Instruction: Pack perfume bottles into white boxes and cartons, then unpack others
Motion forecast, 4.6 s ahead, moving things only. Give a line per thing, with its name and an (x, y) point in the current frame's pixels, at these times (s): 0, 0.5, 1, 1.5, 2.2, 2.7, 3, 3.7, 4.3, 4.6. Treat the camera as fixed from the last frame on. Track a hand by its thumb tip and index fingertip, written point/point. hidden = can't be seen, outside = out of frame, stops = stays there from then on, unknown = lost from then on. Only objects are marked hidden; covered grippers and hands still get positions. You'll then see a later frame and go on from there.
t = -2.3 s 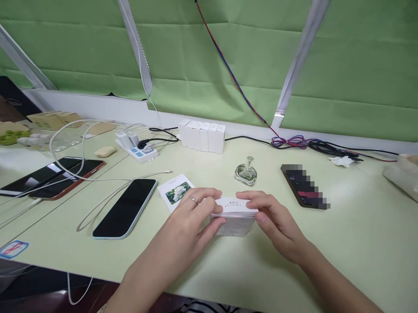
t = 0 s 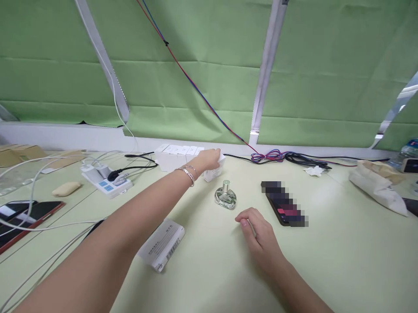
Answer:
white perfume box: (214, 168) (217, 163) (209, 164) stops
white box with white flower picture: (160, 243) (160, 243) (160, 243) (160, 243) (160, 243) (160, 243) (160, 243) (196, 211) (191, 203) (191, 203)
clear green-tinted perfume bottle: (225, 197) (225, 197) (225, 197) (225, 197) (225, 197) (225, 197) (225, 197) (229, 208) (225, 229) (222, 234)
silver perfume cap: (226, 185) (226, 185) (226, 185) (226, 185) (226, 185) (226, 185) (226, 185) (230, 195) (223, 217) (218, 215)
left hand: (220, 163)/(218, 157) (214, 151)/(221, 156) (215, 157)/(214, 153) (211, 159)/(212, 154) (212, 159)/(213, 154) (212, 158)/(218, 153) (176, 219)/(179, 195) (207, 212)/(207, 205) (228, 225)/(223, 231) (227, 222)/(224, 223)
right hand: (244, 220)/(236, 226) (244, 217)/(237, 223) (244, 216)/(237, 223) (244, 216)/(237, 223) (243, 214)/(236, 221) (247, 213)/(239, 218) (243, 212)/(241, 199) (231, 213)/(230, 206) (226, 240)/(224, 230) (226, 245)/(223, 228)

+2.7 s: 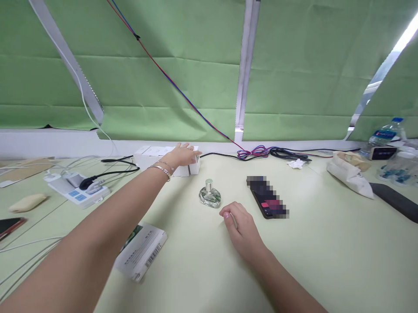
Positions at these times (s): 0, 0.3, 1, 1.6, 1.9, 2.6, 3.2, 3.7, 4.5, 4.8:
white box with white flower picture: (140, 250) (140, 250) (176, 215) (169, 208) (169, 208) (169, 208) (169, 208) (169, 208) (169, 208) (176, 213)
clear green-tinted perfume bottle: (210, 197) (210, 197) (213, 209) (207, 231) (203, 237) (202, 244) (206, 237) (219, 214) (211, 226) (209, 228)
silver perfume cap: (209, 184) (209, 184) (212, 196) (202, 219) (196, 218) (199, 218) (188, 211) (200, 229) (206, 218) (208, 216)
left hand: (196, 159)/(202, 154) (155, 226)/(159, 200) (188, 216)/(189, 208) (208, 227)/(203, 233) (206, 225)/(206, 225) (208, 224)/(206, 230) (197, 214)/(201, 215) (205, 234)/(208, 227) (212, 225)/(212, 221) (170, 196)/(164, 196)
right hand: (227, 213)/(221, 219) (225, 212)/(223, 199) (214, 214)/(214, 206) (209, 242)/(207, 232) (209, 248)/(206, 230) (203, 252)/(201, 232) (207, 245)/(205, 232) (219, 221)/(220, 213) (207, 237)/(207, 228) (209, 235)/(208, 225)

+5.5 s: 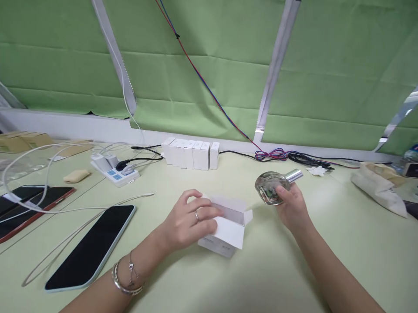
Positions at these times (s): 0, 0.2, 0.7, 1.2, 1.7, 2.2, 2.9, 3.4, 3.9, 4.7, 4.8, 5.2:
white box with white flower picture: (224, 228) (230, 233) (227, 235) (228, 225) (225, 229) (223, 229) (223, 227) (224, 225) (227, 222) (229, 219) (233, 217) (232, 231)
clear green-tinted perfume bottle: (272, 188) (268, 208) (246, 209) (247, 195) (225, 219) (226, 220) (228, 221) hidden hidden hidden hidden hidden
silver perfume cap: (294, 177) (300, 183) (264, 187) (274, 182) (234, 211) (236, 215) (228, 217) hidden hidden hidden hidden hidden
left hand: (212, 220)/(210, 231) (219, 229)/(216, 241) (220, 237)/(222, 245) (219, 233)/(225, 241) (221, 234)/(223, 240) (218, 235)/(222, 239) (207, 220)/(211, 230) (208, 222)/(211, 228) (218, 215)/(221, 203) (222, 222)/(222, 212) (231, 240)/(230, 220) (248, 268)/(227, 201)
right hand: (277, 186)/(277, 180) (274, 208)/(273, 186) (246, 211)/(250, 195) (251, 198)/(261, 184) (228, 223)/(229, 219) (235, 223)/(230, 221) (245, 212)/(237, 207) (248, 231)/(231, 228) (252, 218)/(238, 211) (242, 222)/(241, 206) (247, 215)/(246, 197) (240, 225)/(228, 211)

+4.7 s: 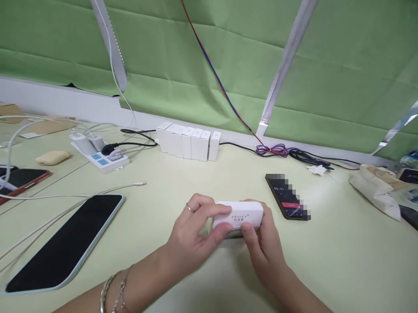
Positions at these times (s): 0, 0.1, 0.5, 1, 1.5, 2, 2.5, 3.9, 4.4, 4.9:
white box with white flower picture: (236, 220) (241, 218) (236, 235) (230, 244) (229, 255) (230, 257) (233, 253) (221, 154) (216, 149) (218, 148)
white box with red rose picture: (163, 136) (163, 136) (163, 136) (163, 136) (163, 136) (163, 136) (163, 136) (163, 136) (159, 136) (154, 148)
left hand: (226, 222)/(227, 211) (236, 244)/(237, 222) (252, 273)/(231, 198) (238, 246)/(243, 216) (236, 251)/(244, 218) (233, 259)/(244, 246) (221, 224)/(231, 229) (206, 224)/(218, 203) (159, 137)/(168, 118) (154, 146)/(160, 135)
right hand: (247, 222)/(246, 203) (253, 215)/(253, 194) (244, 224)/(232, 209) (250, 239)/(239, 220) (255, 251)/(238, 235) (252, 267)/(237, 245) (256, 280)/(252, 256) (224, 152)/(225, 150) (216, 163)/(220, 149) (217, 162)/(221, 151)

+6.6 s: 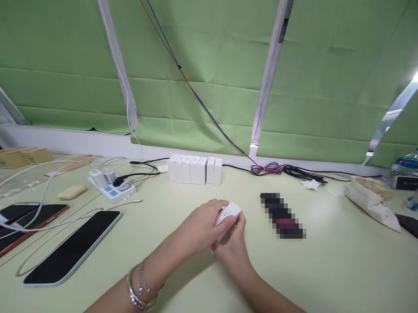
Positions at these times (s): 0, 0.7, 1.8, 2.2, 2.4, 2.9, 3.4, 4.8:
white box with red rose picture: (227, 223) (241, 260) (228, 240) (228, 248) (229, 247) (238, 239) (239, 240) (200, 252)
white inner cardboard sleeve: hidden hidden hidden (211, 244) (210, 242) (206, 229) (199, 236) (173, 244)
left hand: (231, 215)/(231, 205) (226, 243)/(224, 228) (216, 235)/(213, 240) (206, 246)/(215, 232) (215, 238)/(215, 236) (196, 218)/(194, 217) (187, 236)/(196, 209) (169, 231)/(185, 221)
right hand: (210, 238)/(232, 205) (244, 231)/(214, 247) (225, 259)/(228, 216) (235, 267)/(220, 225) (232, 266)/(222, 224) (237, 261)/(230, 222) (239, 261)/(230, 221) (193, 244)/(188, 236)

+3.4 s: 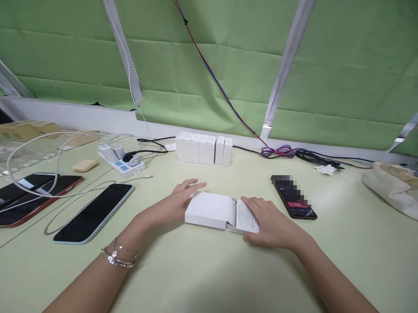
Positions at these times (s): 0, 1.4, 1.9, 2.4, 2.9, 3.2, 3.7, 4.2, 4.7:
white box with red rose picture: (248, 217) (214, 225) (214, 225) (214, 225) (214, 225) (214, 225) (213, 210) (206, 197) (220, 206)
white inner cardboard sleeve: (209, 210) (184, 216) (187, 225) (184, 224) (184, 223) (181, 214) (177, 191) stops
pink perfume bottle with gold cap: hidden (208, 233) (211, 176) (199, 177) (198, 169) (200, 167) stops
left hand: (197, 210)/(205, 186) (179, 204)/(194, 196) (177, 243)/(196, 201) (172, 247)/(195, 203) (174, 244)/(195, 200) (173, 234)/(190, 194) (199, 207)/(203, 196) (205, 202)/(210, 200) (211, 229)/(220, 210)
right hand: (248, 235)/(239, 200) (208, 218)/(201, 209) (209, 166)/(210, 167) (200, 169)/(195, 168) (192, 162)/(199, 162) (206, 171)/(211, 161) (239, 231)/(234, 191) (229, 209)/(240, 185) (229, 227)/(219, 217)

